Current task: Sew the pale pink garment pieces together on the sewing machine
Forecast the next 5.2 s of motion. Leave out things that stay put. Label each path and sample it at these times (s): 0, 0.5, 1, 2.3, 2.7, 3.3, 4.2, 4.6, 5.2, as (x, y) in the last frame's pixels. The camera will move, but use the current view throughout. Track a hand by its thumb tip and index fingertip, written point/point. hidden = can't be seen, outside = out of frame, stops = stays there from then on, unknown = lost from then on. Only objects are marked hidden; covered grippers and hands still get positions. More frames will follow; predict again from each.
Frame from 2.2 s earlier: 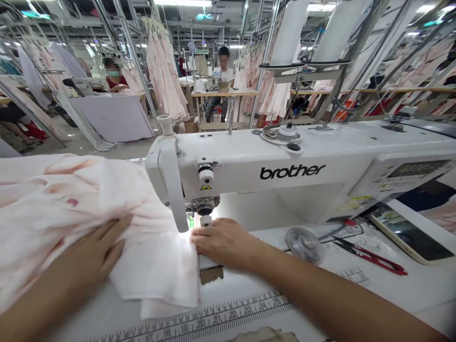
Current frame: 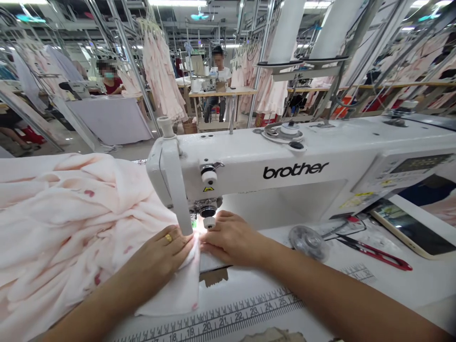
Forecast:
pale pink floral garment: (89, 226) (89, 227) (93, 224) (89, 225) (90, 224) (90, 224) (82, 227) (91, 221) (76, 225)
left hand: (174, 249)/(198, 245) (163, 266)/(195, 242) (169, 246)/(196, 236) (191, 260)/(201, 263) (189, 262)/(194, 269) (191, 263)/(195, 271) (174, 243)/(188, 247) (184, 243)/(193, 250) (179, 225)/(188, 231)
right hand: (200, 247)/(205, 244) (200, 242)/(204, 239) (202, 248)/(203, 240) (204, 287)/(206, 272) (206, 271)/(211, 263) (201, 273)/(208, 267) (201, 255)/(206, 256) (203, 253)/(206, 253) (199, 241)/(204, 238)

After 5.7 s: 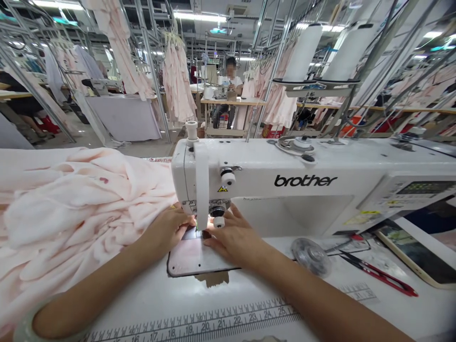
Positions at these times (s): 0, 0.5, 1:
pale pink floral garment: (93, 211) (92, 211) (83, 211)
left hand: (185, 222)/(194, 228) (184, 222)/(193, 229) (176, 216)/(186, 217)
right hand: (204, 241)/(208, 238) (204, 240)/(210, 239) (208, 231)/(215, 231)

